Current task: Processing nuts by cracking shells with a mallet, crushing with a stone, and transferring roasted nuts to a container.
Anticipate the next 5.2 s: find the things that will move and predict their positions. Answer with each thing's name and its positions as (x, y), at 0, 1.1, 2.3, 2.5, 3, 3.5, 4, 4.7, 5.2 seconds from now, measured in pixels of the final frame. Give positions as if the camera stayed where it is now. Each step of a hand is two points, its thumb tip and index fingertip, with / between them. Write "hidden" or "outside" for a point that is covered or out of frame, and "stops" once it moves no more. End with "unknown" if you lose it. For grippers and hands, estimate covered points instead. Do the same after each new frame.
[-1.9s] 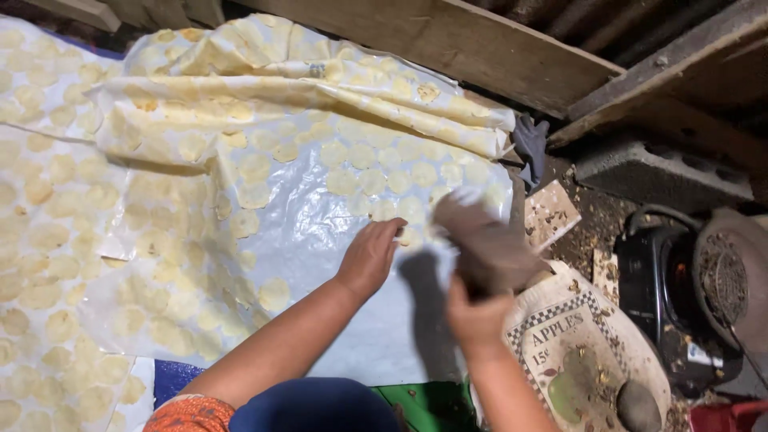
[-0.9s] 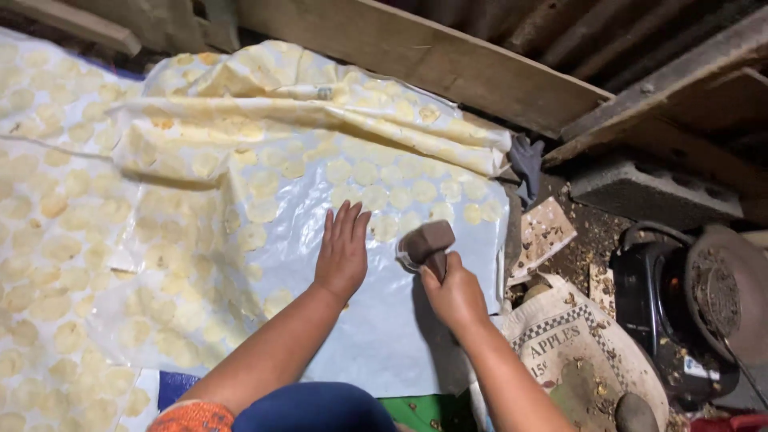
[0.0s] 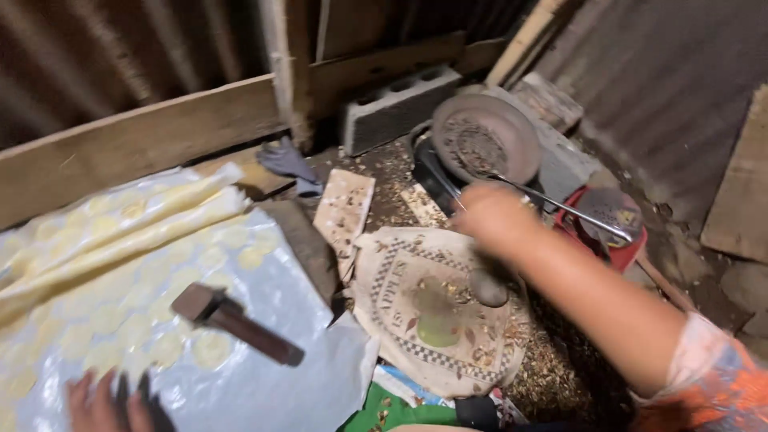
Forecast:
round wire skimmer: (486, 158) (484, 148) (661, 258) (656, 254) stops
perforated metal ladle with wooden handle: (612, 218) (612, 218) (612, 218) (613, 212) (523, 126) (512, 133) (490, 129) (520, 136) (510, 141)
left hand: (134, 390)/(110, 371) (456, 291)/(425, 257) (460, 295)/(456, 279) (461, 294)/(456, 277) (454, 296)/(452, 279) (454, 294)/(453, 278) (454, 294)/(454, 278) (448, 295)/(444, 283) (452, 293)/(445, 283)
right hand: (464, 224)/(470, 218) (584, 241)/(575, 221) (642, 295)/(646, 299) (619, 271)/(610, 266) (558, 199)/(555, 182) (562, 197)/(556, 183) (528, 201)/(527, 189) (530, 206)/(532, 205) (480, 302)/(474, 269)

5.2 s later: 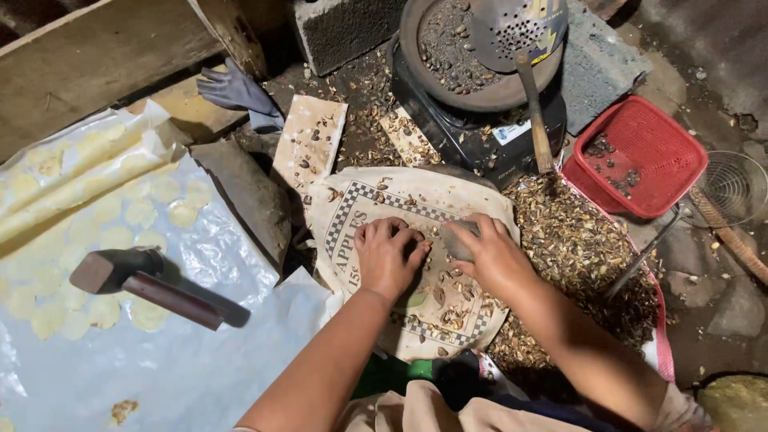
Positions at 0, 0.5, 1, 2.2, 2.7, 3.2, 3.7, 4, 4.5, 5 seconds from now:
round grey stone: (461, 239) (430, 246) (438, 240) (428, 236) (428, 224) (412, 228) (409, 226) (405, 233) (436, 225) (417, 223)
left hand: (422, 251)/(415, 239) (403, 242)/(404, 231) (412, 238)/(403, 236) (408, 238)/(402, 234) (392, 240)/(388, 230) (392, 241)/(387, 224) (389, 241)/(388, 229) (385, 243)/(385, 230) (399, 241)/(394, 234) (386, 243)/(388, 230)
right hand: (455, 262)/(450, 223) (426, 255)/(421, 229) (432, 249)/(441, 226) (424, 251)/(428, 222) (424, 237)/(424, 211) (408, 245)/(409, 216) (408, 239)/(407, 214) (407, 243)/(402, 216) (432, 242)/(429, 214) (415, 234)/(417, 208)

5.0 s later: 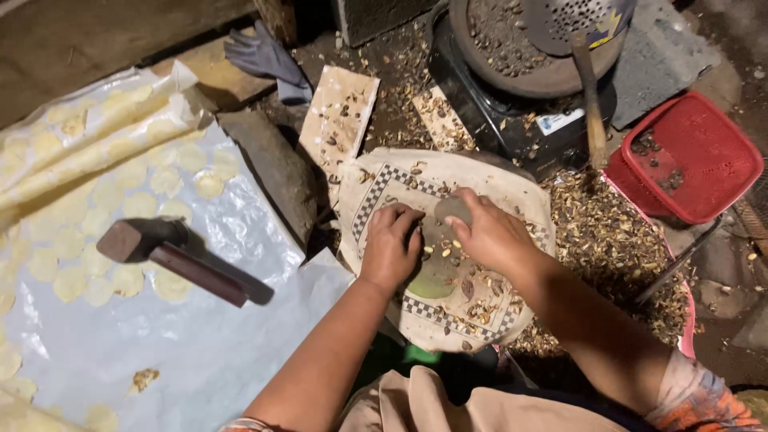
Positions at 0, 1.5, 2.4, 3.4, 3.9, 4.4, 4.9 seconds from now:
round grey stone: (454, 212) (438, 219) (451, 215) (473, 213) (459, 210) (447, 204) (506, 212)
left hand: (419, 231)/(422, 217) (418, 227)/(418, 217) (411, 215)/(420, 207) (422, 223)/(420, 217) (412, 216)/(423, 209) (400, 220)/(424, 209) (357, 261)/(360, 254)
right hand: (452, 224)/(455, 196) (447, 235)/(443, 205) (451, 224)/(461, 202) (470, 225)/(476, 198) (455, 225)/(454, 192) (445, 219)/(447, 193) (496, 231)/(503, 196)

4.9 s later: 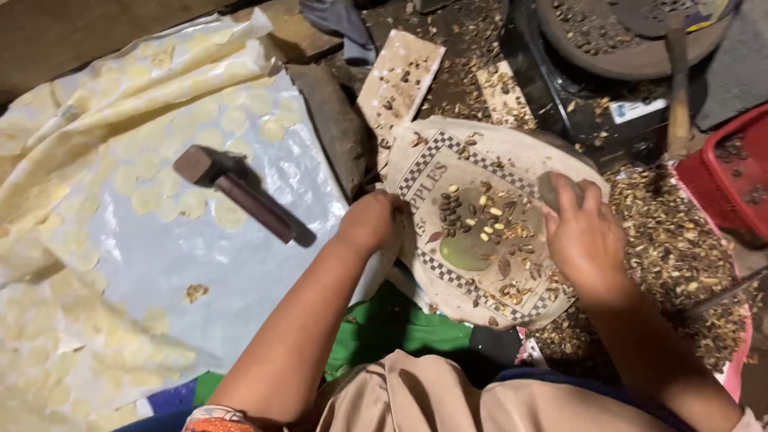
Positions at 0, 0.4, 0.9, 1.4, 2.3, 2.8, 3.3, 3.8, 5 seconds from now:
round grey stone: (558, 192) (547, 199) (550, 204) (552, 207) (559, 213) stops
handful of pale shelled kernels: (490, 223) (490, 223) (490, 223) (490, 223) (490, 223) (487, 202) (427, 241) (451, 254) (109, 215)
left hand: (397, 221)/(400, 216) (365, 270)/(366, 264) (366, 248)/(363, 242) (367, 249)/(366, 244) (454, 210)/(443, 220) (461, 181)/(465, 179) (432, 210)/(432, 229) (455, 229)/(466, 238) (61, 182)/(83, 197)
right hand: (544, 211)/(557, 175) (529, 217)/(546, 175) (527, 221)/(546, 179) (536, 227)/(543, 193) (505, 234)/(502, 228) (499, 217)/(500, 213) (502, 209)/(493, 207) (509, 209)/(502, 210) (217, 217)/(240, 189)

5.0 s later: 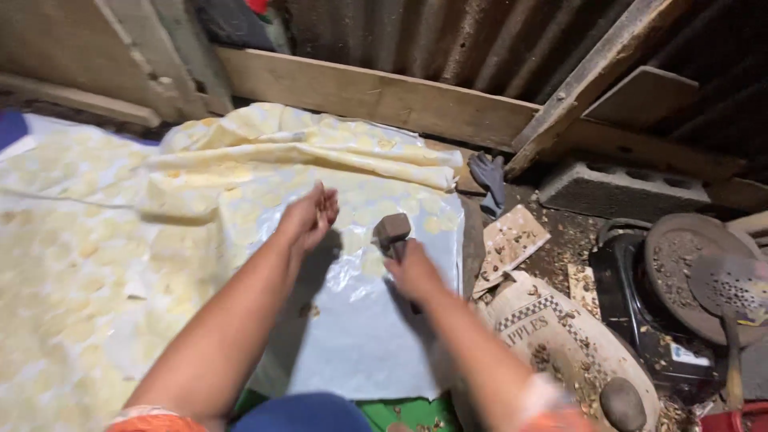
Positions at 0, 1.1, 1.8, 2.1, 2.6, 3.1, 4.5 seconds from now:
mallet with dark wooden handle: (395, 238) (482, 237) (507, 233) (458, 252) (461, 243) (488, 220) (482, 224)
handful of pale shelled kernels: (322, 214) hidden (367, 228) stops
left hand: (333, 182)/(337, 199) (399, 224)/(402, 219) (444, 245)/(453, 230) (413, 239)/(414, 217) (389, 222)/(388, 210) (427, 244)/(423, 240) (410, 254)/(414, 252)
right hand: (396, 260)/(414, 250) (462, 249)/(478, 261) (489, 245)/(499, 260) (449, 265)/(465, 278) (444, 250)/(464, 257) (466, 232)/(476, 247) (454, 236)/(475, 251)

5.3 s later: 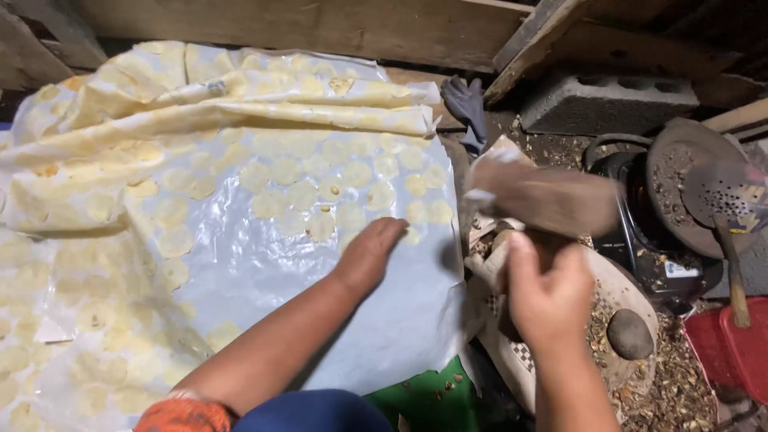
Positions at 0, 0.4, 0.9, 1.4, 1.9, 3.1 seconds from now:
mallet with dark wooden handle: (542, 210) (421, 236) (428, 230) (404, 258) (526, 266) (425, 198)
left hand: (391, 236)/(401, 220) (348, 207)/(345, 187) (367, 231)/(366, 225) (345, 226)/(342, 206) (379, 262)/(377, 259) (320, 199)/(307, 167)
right hand: (499, 235)/(509, 254) (410, 258)/(435, 250) (417, 258)/(438, 256) (397, 288)/(423, 276) (469, 293)/(486, 282) (408, 229)/(434, 233)

